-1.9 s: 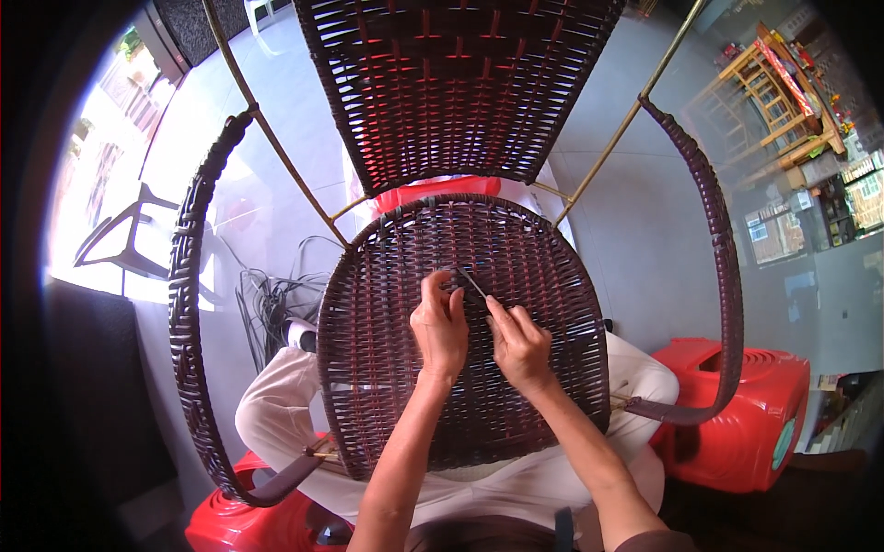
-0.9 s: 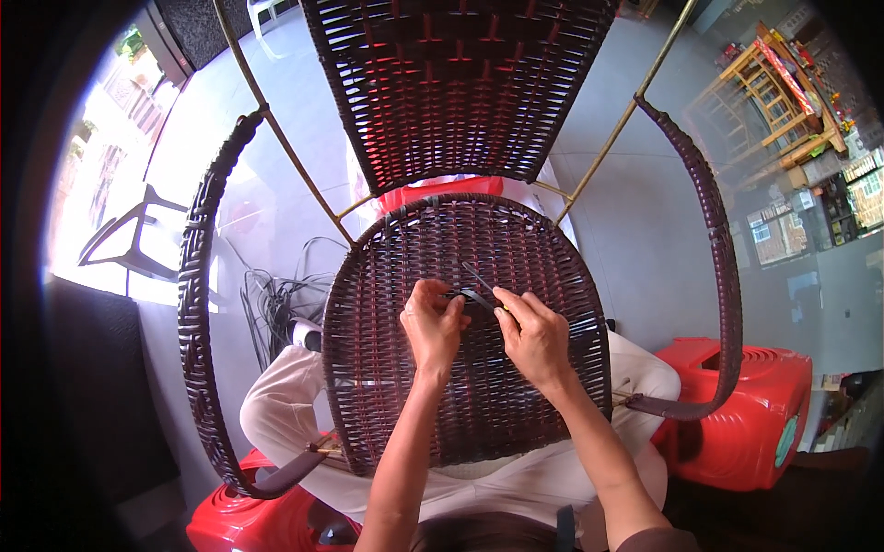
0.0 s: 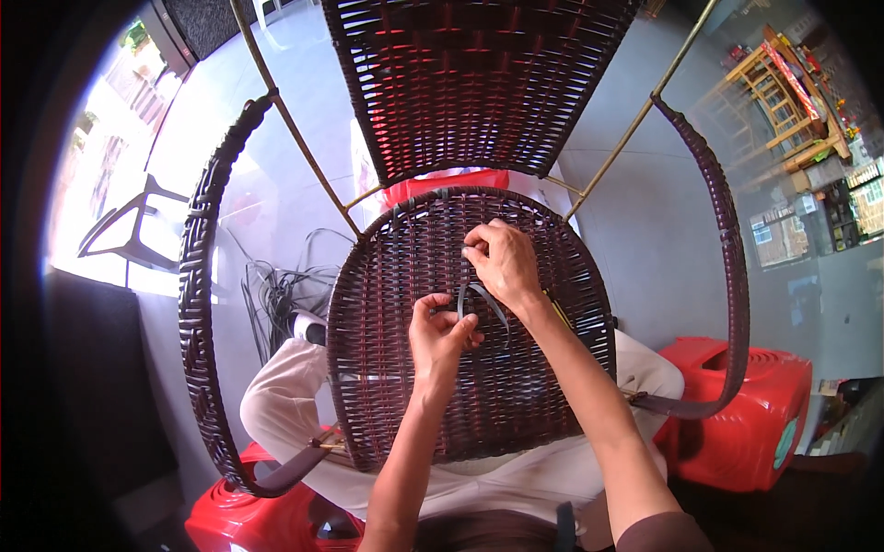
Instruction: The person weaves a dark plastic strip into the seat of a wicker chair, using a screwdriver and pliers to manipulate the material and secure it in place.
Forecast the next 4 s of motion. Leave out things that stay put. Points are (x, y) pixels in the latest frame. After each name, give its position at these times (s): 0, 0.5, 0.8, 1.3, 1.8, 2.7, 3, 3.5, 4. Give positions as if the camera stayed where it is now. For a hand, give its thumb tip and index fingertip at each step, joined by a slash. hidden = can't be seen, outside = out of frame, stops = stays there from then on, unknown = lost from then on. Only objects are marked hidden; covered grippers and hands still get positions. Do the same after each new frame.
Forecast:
dark plastic weaving strip: (468, 287) (462, 294) (470, 280) (476, 240) (480, 221) (473, 189) (471, 188) (479, 218) (438, 204)
left hand: (472, 316)/(447, 300) (451, 334)/(466, 342) (476, 325)/(486, 336) (472, 293)/(479, 300) (476, 291)/(464, 299) (469, 283)/(457, 280) (462, 282)/(455, 282) (455, 244)/(431, 210) (444, 217)/(460, 216)
right hand: (466, 250)/(471, 243) (473, 230)/(481, 230) (480, 206)/(484, 210) (509, 138)/(512, 143) (505, 114)/(508, 119) (486, 56)/(490, 63) (486, 48)/(486, 53) (456, 104)/(461, 105) (506, 226)/(501, 201)

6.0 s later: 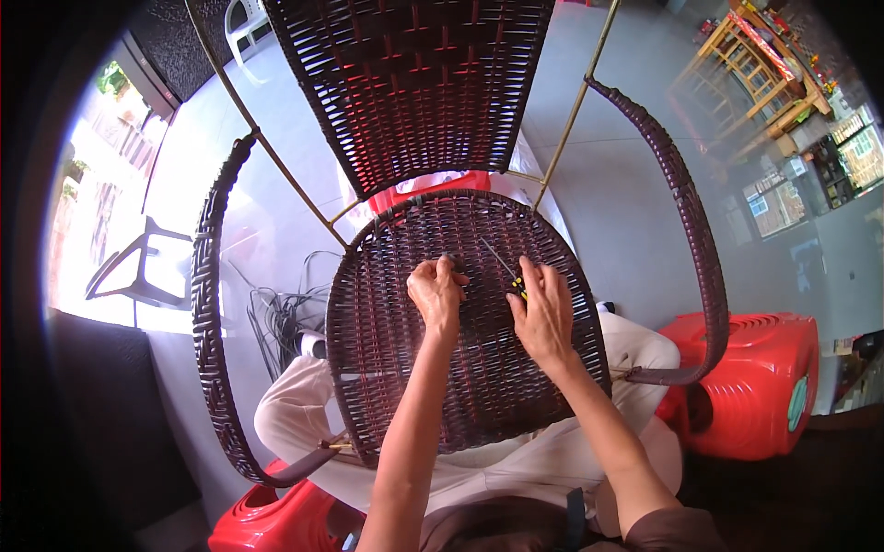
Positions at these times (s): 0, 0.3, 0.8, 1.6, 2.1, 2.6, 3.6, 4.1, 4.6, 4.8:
yellow and black screwdriver: (515, 279) (509, 264) (490, 275) (480, 280) stops
left hand: (443, 254)/(453, 266) (444, 256)/(453, 267) (446, 255)/(454, 268) (443, 253)/(452, 267) (442, 250)/(451, 262) (446, 262)/(439, 257) (444, 263)/(441, 260) (443, 260)/(441, 258) (441, 258)/(434, 255) (440, 258)/(434, 254)
right hand: (516, 295)/(524, 261) (512, 278)/(510, 256) (488, 274)/(483, 265) (483, 291)/(477, 269) stops

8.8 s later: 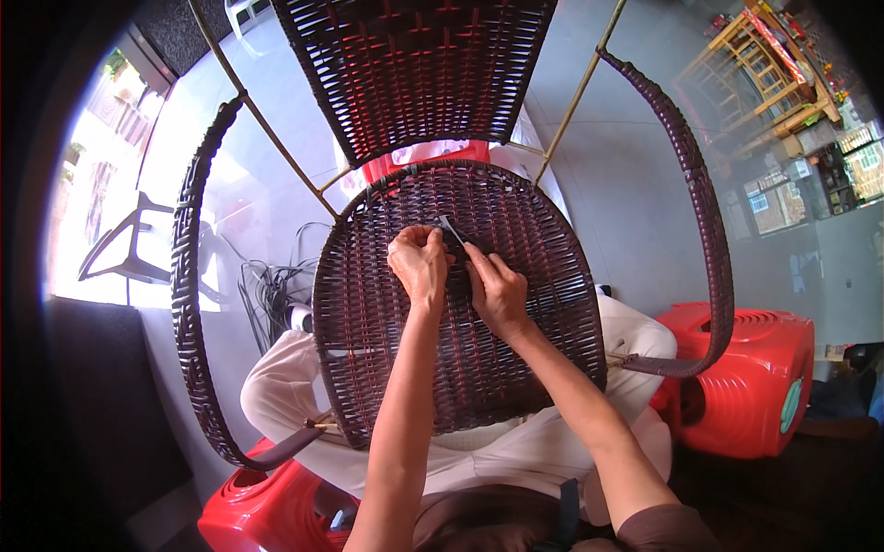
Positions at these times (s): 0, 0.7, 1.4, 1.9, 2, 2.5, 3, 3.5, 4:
right hand: (472, 265)/(470, 243) (471, 265)/(470, 244) (470, 266)/(469, 243) (472, 265)/(469, 244) (473, 264)/(471, 244) (474, 244)/(472, 233) (474, 246)/(473, 234) (467, 252)/(471, 233) (469, 252)/(472, 233)

